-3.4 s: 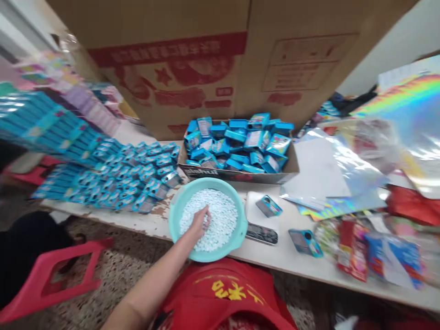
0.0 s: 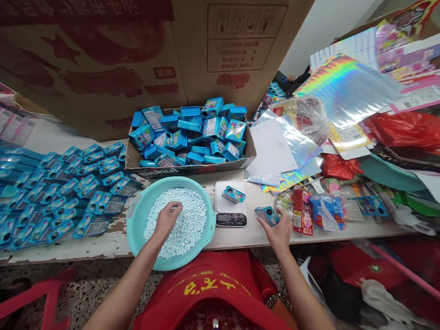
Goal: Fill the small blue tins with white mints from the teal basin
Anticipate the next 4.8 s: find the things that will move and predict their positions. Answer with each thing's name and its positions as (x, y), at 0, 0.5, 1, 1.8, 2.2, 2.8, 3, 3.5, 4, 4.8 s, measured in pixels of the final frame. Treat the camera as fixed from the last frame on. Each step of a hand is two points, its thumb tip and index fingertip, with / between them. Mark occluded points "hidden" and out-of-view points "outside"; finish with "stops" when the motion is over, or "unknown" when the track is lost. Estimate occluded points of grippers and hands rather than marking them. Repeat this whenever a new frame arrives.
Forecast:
small blue tin: (234, 194) (234, 194) (236, 192) (103, 223) (104, 228) stops
small blue tin: (267, 216) (275, 222) (269, 225) (248, 208) (209, 217) (186, 223) (181, 227) (180, 226) stops
left hand: (182, 205)/(182, 205) (195, 190)/(196, 189) (236, 198)/(237, 189) (110, 228)/(98, 223) (177, 213)/(172, 206) (167, 213)/(167, 217) (157, 211)/(158, 213) (158, 203)/(159, 207) (160, 202)/(160, 205) (162, 200)/(168, 211)
right hand: (261, 215)/(276, 209) (276, 221)/(283, 217) (269, 225)/(277, 219) (250, 205)/(255, 197) (202, 221)/(209, 210) (180, 229)/(184, 218) (175, 232)/(177, 222) (173, 232)/(174, 221) (172, 231)/(175, 219) (172, 227)/(175, 216)

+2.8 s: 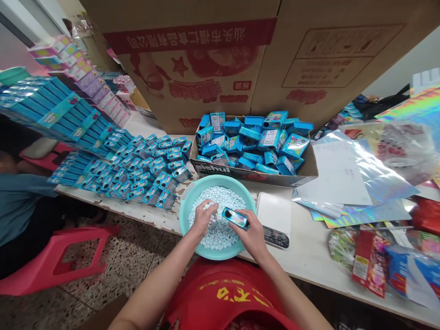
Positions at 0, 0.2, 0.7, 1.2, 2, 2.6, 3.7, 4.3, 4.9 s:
small blue tin: (235, 218) (229, 220) (228, 219) (230, 218) (231, 216) (246, 210) (229, 218) (234, 218) (239, 212)
left hand: (219, 203)/(216, 207) (217, 197)/(215, 200) (220, 191)/(217, 195) (222, 190)/(219, 193) (226, 189)/(227, 200) (239, 224)/(236, 218) (220, 189)/(217, 192) (228, 188)/(224, 191) (217, 189)/(218, 193)
right hand: (231, 221)/(235, 212) (225, 222)/(227, 214) (223, 221)/(225, 212) (224, 220)/(227, 211) (225, 216)/(228, 208) (240, 216)/(246, 206) (227, 220)/(229, 211) (230, 220)/(232, 211) (235, 218)/(239, 207)

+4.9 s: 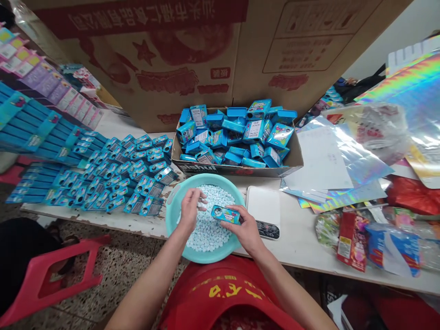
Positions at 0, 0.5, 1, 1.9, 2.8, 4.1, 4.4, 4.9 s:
small blue tin: (225, 215) (275, 204) stops
small blue tin: hidden hidden (207, 143) (235, 216) (215, 219) (226, 218) (235, 213) (222, 216)
left hand: (201, 193)/(203, 197) (204, 156)/(204, 151) (209, 152)/(208, 152) (220, 214)/(217, 215) (204, 194)/(204, 200) (204, 189)/(208, 193) (229, 219)/(225, 213) (204, 202)/(202, 209)
right hand: (221, 223)/(226, 210) (275, 204)/(282, 199) (279, 206)/(293, 196) (230, 220)/(236, 210) (211, 225)/(213, 215) (223, 223)/(227, 212) (230, 217)/(235, 206) (219, 220)/(223, 211)

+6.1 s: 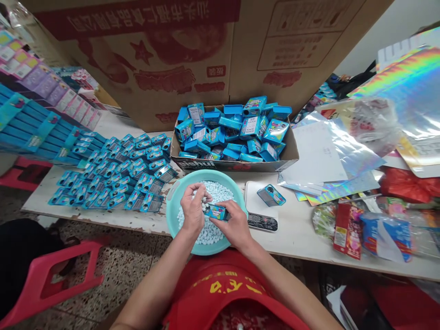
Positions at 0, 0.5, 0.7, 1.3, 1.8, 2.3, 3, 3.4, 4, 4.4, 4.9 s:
small blue tin: (271, 195) (271, 195) (271, 195) (271, 195) (271, 195) (271, 195) (271, 195) (271, 195) (276, 197) (205, 169) (164, 179)
small blue tin: (214, 212) (218, 213) (217, 212) (218, 214) (279, 234) (314, 241) (313, 237) (306, 234) (301, 234) (274, 203) (268, 198)
left hand: (204, 185)/(202, 187) (209, 185)/(209, 191) (207, 183)/(208, 191) (195, 178)/(197, 185) (226, 196)/(221, 198) (275, 189)/(274, 187) (233, 183)/(227, 190) (221, 199)/(218, 204) (270, 194)/(281, 191) (206, 176)/(197, 165) (167, 183)/(159, 178)
right hand: (212, 216)/(215, 206) (213, 216)/(216, 206) (213, 215)/(216, 205) (215, 219)/(220, 209) (280, 237)/(283, 227) (318, 239)/(321, 236) (315, 235)/(320, 232) (308, 232)/(314, 228) (303, 232)/(308, 228) (273, 204)/(279, 200) (296, 216)/(300, 213)

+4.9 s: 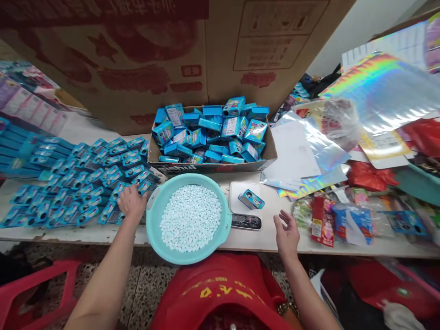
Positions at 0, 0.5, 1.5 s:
small blue tin: (251, 199) (251, 199) (217, 215)
left hand: (147, 191)/(138, 186) (162, 195)/(159, 191) (193, 210)/(192, 212)
right hand: (276, 215)/(281, 211) (269, 213)/(271, 209) (217, 220)/(220, 210)

